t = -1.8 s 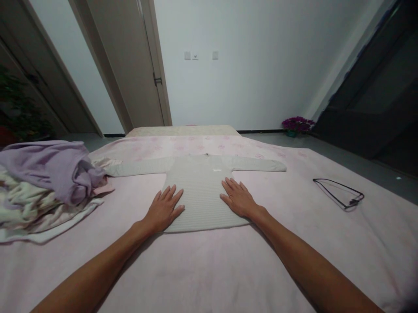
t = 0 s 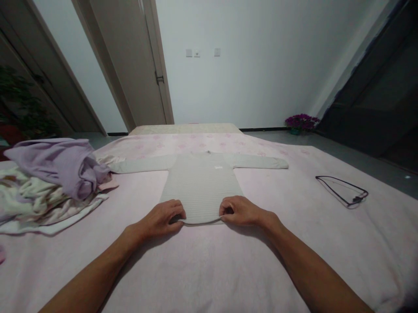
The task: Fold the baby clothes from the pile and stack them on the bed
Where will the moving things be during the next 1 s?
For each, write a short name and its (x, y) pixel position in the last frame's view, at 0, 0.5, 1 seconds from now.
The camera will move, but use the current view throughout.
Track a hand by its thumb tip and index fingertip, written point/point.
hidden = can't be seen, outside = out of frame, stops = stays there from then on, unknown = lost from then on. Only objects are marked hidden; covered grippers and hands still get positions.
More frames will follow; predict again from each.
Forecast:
left hand: (180, 222)/(183, 221) (172, 217)/(181, 219) (172, 213)/(179, 218)
right hand: (227, 219)/(222, 218) (234, 216)/(222, 216) (234, 214)/(223, 218)

